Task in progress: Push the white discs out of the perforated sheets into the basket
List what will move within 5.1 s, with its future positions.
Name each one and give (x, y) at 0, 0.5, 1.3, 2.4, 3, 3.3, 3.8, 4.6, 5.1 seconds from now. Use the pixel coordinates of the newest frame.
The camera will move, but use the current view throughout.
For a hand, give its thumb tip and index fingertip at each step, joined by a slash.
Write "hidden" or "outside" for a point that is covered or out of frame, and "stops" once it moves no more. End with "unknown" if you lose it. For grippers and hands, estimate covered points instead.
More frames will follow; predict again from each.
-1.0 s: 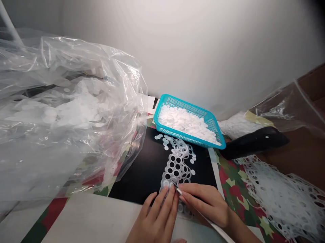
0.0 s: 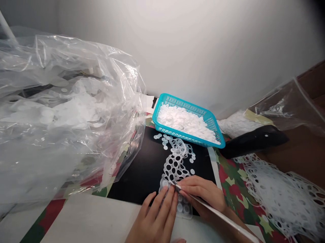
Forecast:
white stick tool with metal tip: (214, 211) (210, 227) (210, 218) (231, 194) (214, 226) (207, 242) (207, 223) (220, 214) outside
left hand: (188, 235)/(179, 197) (188, 234)/(177, 199) (187, 233)/(178, 198) (184, 230)/(179, 197) (177, 223)/(176, 204) (176, 222)/(176, 206) (176, 223)/(177, 202) (176, 223)/(178, 202) (178, 223)/(179, 203)
right hand: (186, 193)/(181, 190) (184, 201)/(179, 197) (189, 189)/(182, 186) (201, 177)/(199, 175) (182, 205)/(175, 197) (180, 204)/(172, 200) (183, 195)/(175, 180) (190, 186)/(188, 179) (188, 210)/(184, 213)

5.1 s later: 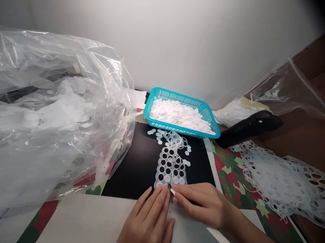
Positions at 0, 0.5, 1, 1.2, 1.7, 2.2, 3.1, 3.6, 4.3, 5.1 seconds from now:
white stick tool with metal tip: (209, 230) (206, 234) (207, 232) (206, 221) (209, 226) (208, 217) (209, 211) (208, 209) (208, 218) (217, 188)
right hand: (182, 201)/(177, 204) (180, 202)/(176, 204) (179, 197)/(169, 187) (182, 189)/(172, 181) (180, 197)/(179, 200) (181, 195)/(174, 191) (178, 192)/(175, 188) (178, 189)/(175, 186) (178, 197)/(176, 195) (189, 171)/(186, 166)

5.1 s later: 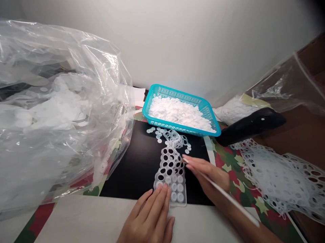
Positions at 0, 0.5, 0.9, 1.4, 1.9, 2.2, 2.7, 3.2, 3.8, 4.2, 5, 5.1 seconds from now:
white stick tool with metal tip: (218, 188) (211, 207) (211, 210) (218, 200) (232, 183) (233, 204) (216, 223) (218, 214) (215, 222) (217, 209) (237, 207) (234, 217)
left hand: (171, 213)/(173, 194) (171, 213)/(172, 193) (171, 214)/(172, 195) (171, 213)/(173, 193) (172, 213)/(174, 193) (182, 222)/(180, 195) (183, 222)/(182, 195) (184, 220)/(183, 196) (184, 219)/(183, 194) (183, 219)/(183, 195) (188, 221)/(186, 192) (191, 220)/(186, 191)
right hand: (190, 170)/(186, 165) (179, 194)/(175, 189) (177, 196)/(174, 190) (188, 181)/(180, 174) (202, 163)/(197, 155) (195, 187)/(189, 180) (188, 199)/(181, 193) (197, 188)/(189, 175) (188, 195)/(182, 190) (192, 182)/(185, 173) (200, 186)/(194, 184) (196, 193)/(192, 190)

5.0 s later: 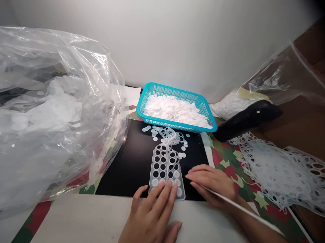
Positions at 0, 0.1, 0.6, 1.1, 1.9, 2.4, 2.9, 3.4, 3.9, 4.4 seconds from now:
white stick tool with metal tip: (230, 201) (227, 211) (215, 223) (217, 208) (229, 211) (220, 235) (217, 211) (233, 215) (221, 226) (212, 217)
left hand: (182, 217)/(180, 189) (185, 216)/(180, 187) (188, 210)/(181, 191) (186, 208)/(182, 186) (185, 218)/(182, 191) (187, 217)/(182, 195) (186, 216)/(184, 194) (178, 221)/(181, 195) (176, 221)/(180, 195) (178, 219)/(182, 193)
right hand: (194, 182)/(187, 180) (191, 189)/(186, 186) (190, 193)/(184, 188) (192, 176)/(186, 172) (191, 190)/(186, 189) (192, 206)/(185, 200) (193, 178)/(188, 174) (193, 191)/(187, 188) (185, 203)/(181, 198) (188, 184)/(182, 180)

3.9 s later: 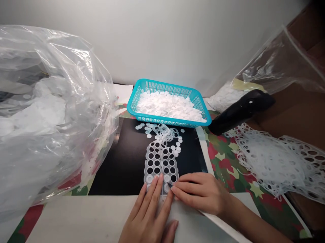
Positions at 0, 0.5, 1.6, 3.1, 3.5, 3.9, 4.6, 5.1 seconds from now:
white stick tool with metal tip: (213, 219) (205, 211) (206, 201) (190, 205) (205, 195) (199, 201) (186, 224) (183, 203)
left hand: (171, 216)/(174, 190) (173, 215)/(175, 189) (171, 223)/(165, 187) (175, 230)/(167, 188) (167, 223)/(165, 188) (168, 240)/(163, 200) (155, 227)/(161, 205) (169, 237)/(162, 197)
right hand: (179, 198)/(174, 193) (181, 180)/(175, 176) (173, 192)/(166, 187) (170, 177)/(162, 170) (171, 178)/(165, 174) (163, 190)/(158, 185) (160, 198)/(154, 196) (162, 176)/(154, 173)

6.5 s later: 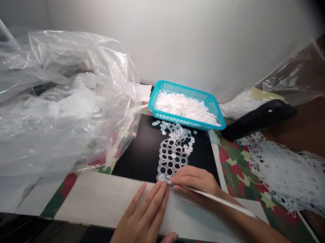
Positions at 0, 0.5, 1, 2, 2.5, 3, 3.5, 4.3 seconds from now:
white stick tool with metal tip: (210, 196) (207, 180) (200, 184) (188, 183) (211, 185) (209, 194) (203, 196) (208, 198)
translucent perforated disc sheet: (173, 161) (172, 157) (171, 156) (169, 152) (170, 159) stops
left hand: (173, 227)/(172, 193) (178, 218)/(171, 180) (174, 214)/(166, 182) (174, 219)/(167, 183) (173, 216)/(168, 182) (174, 213)/(167, 182) (169, 209)/(168, 182) (167, 207)/(168, 183)
right hand: (178, 188)/(171, 184) (176, 175)/(169, 171) (171, 182)/(164, 176) (172, 163)/(163, 154) (176, 173)/(169, 168) (175, 187)/(169, 181) (182, 179)/(173, 171) (176, 186)/(170, 181)

